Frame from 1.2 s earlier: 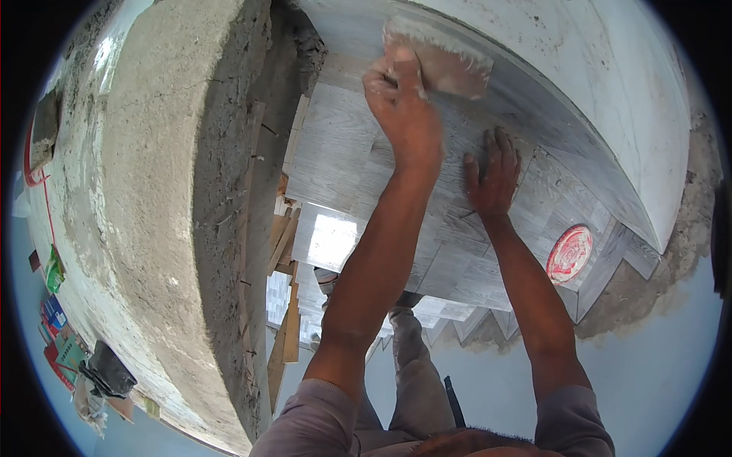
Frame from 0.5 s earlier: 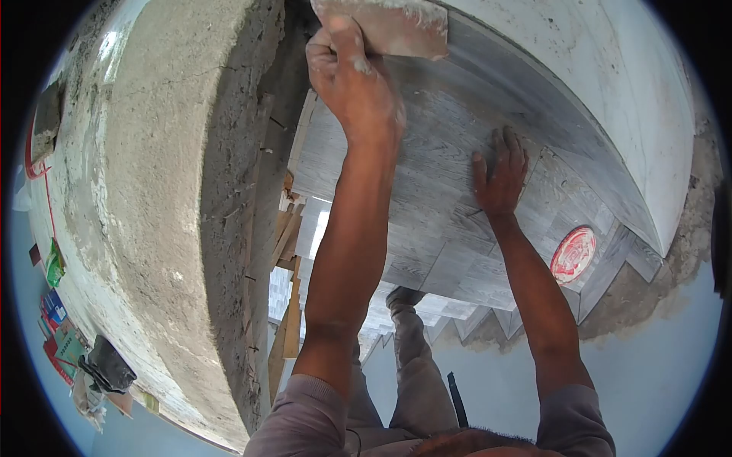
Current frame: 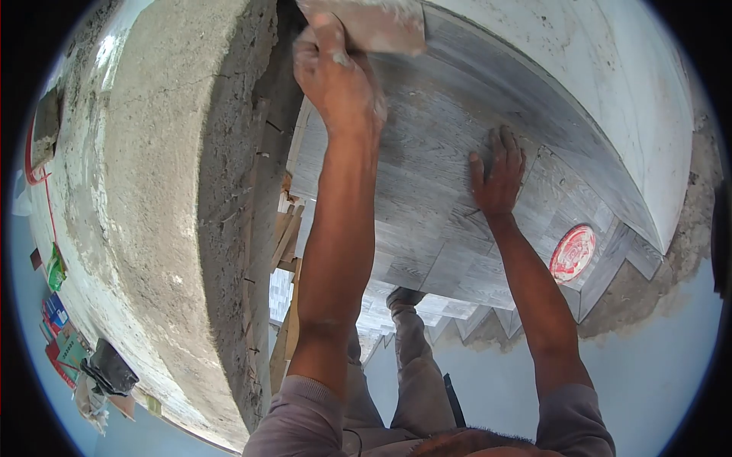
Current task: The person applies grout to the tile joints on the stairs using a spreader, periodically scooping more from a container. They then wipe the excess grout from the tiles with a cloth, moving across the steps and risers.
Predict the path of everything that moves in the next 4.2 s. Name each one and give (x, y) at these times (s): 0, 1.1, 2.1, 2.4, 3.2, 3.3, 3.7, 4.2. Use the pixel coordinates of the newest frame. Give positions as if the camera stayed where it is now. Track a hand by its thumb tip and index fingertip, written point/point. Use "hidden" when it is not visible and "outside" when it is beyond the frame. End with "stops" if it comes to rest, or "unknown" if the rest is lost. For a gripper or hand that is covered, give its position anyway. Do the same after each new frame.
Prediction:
flat rectangular grout spreader: (366, 23) (372, 58) (558, 121) (463, 108) outside outside (554, 74) (336, 21)
left hand: (326, 14)/(344, 15) (336, 50)/(352, 43) (511, 103)/(523, 109) (405, 102)/(397, 94) outside outside (562, 122)/(545, 79) (367, 99)/(346, 46)

